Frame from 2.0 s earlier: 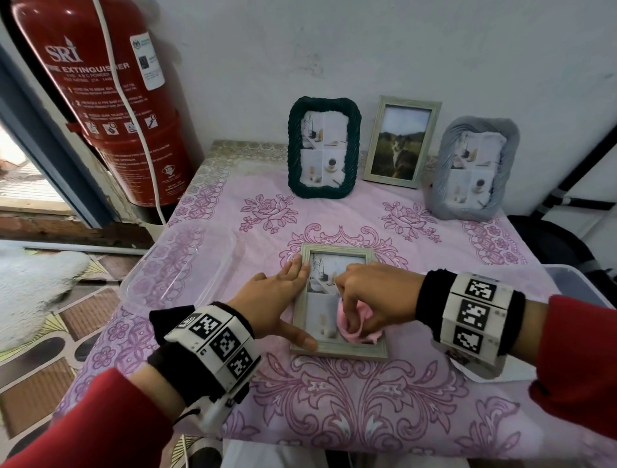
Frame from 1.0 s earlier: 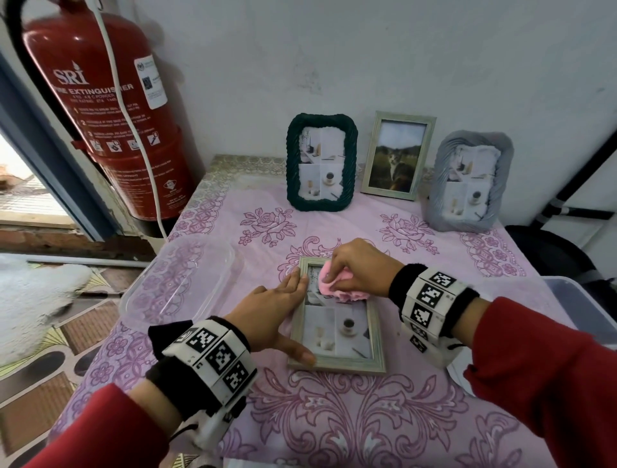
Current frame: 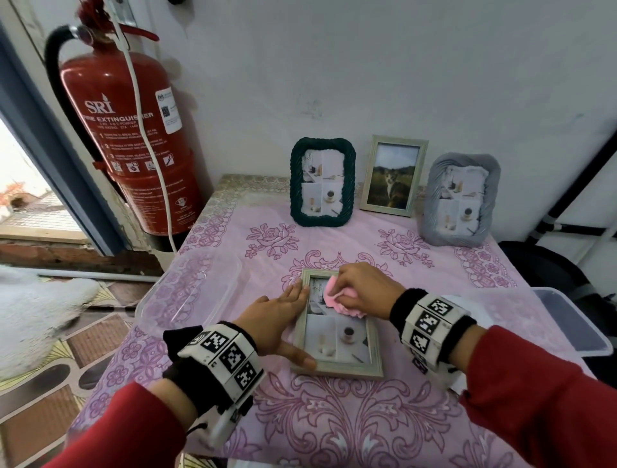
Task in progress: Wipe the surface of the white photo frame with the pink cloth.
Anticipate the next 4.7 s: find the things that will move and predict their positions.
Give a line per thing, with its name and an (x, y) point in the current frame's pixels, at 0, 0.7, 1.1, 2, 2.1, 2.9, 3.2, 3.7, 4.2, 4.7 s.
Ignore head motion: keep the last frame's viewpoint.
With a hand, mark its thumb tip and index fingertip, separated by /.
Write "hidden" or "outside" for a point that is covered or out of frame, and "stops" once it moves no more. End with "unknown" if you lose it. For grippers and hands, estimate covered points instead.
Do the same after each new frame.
pink cloth: (341, 297) (353, 306) (353, 309) (286, 281) (259, 272) (204, 297) (204, 304) (210, 310) (204, 296) (204, 296)
off-white wooden photo frame with collage picture: (337, 324) (337, 324) (337, 324) (337, 324) (337, 324) (337, 324) (337, 324) (337, 324) (337, 323) (338, 308)
left hand: (314, 363)/(313, 279) (327, 321)/(313, 285) (333, 301)/(332, 276) (285, 278)/(297, 259) (262, 266)/(267, 245) (202, 304)/(216, 268) (211, 299)/(223, 270) (218, 298)/(222, 276) (278, 273)/(277, 252) (313, 310)/(300, 259)
right hand: (337, 298)/(330, 294) (358, 296)/(362, 270) (357, 298)/(365, 270) (370, 299)/(359, 284) (366, 309)/(357, 292) (364, 319)/(355, 300) (364, 318)/(355, 299) (357, 316)/(366, 285) (362, 315)/(365, 307) (364, 294)/(372, 262)

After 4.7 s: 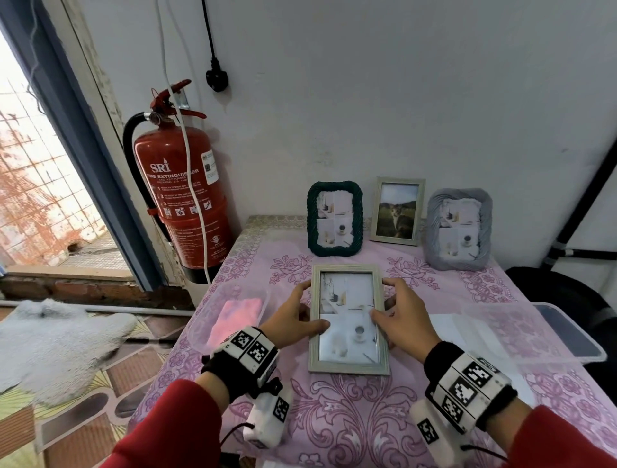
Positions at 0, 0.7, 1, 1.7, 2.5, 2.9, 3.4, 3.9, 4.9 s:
off-white wooden photo frame with collage picture: (348, 319) (306, 239) (269, 196) (271, 196) (274, 202) (277, 208) stops
stack of white paper sheets: (472, 343) (472, 343) (472, 343) (472, 343) (472, 343) (472, 343) (472, 343) (472, 343) (479, 359)
left hand: (327, 322)/(315, 280) (282, 223)/(276, 200) (248, 184)/(246, 165) (257, 190)/(256, 176) (259, 192)/(258, 181) (246, 171)/(243, 165) (287, 183)/(296, 170) (361, 265)/(371, 253) (444, 351)/(418, 312)
right hand: (371, 309)/(377, 281) (332, 239)/(343, 208) (290, 191)/(304, 155) (289, 178)/(286, 170) (293, 182)/(288, 173) (288, 160)/(287, 150) (313, 168)/(307, 166) (400, 246)/(398, 236) (475, 337)/(469, 317)

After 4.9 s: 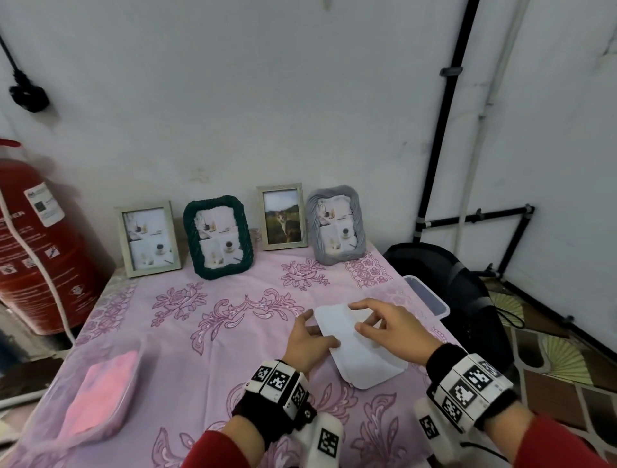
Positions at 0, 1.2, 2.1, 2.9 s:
stack of white paper sheets: (359, 344) (317, 323) (382, 257) (389, 290)
left hand: (336, 344)/(311, 312) (298, 331)/(278, 283) (363, 284)/(358, 247) (366, 306)/(374, 289)
right hand: (355, 324)/(348, 307) (354, 323)/(348, 303) (406, 258)/(404, 242) (407, 290)/(401, 265)

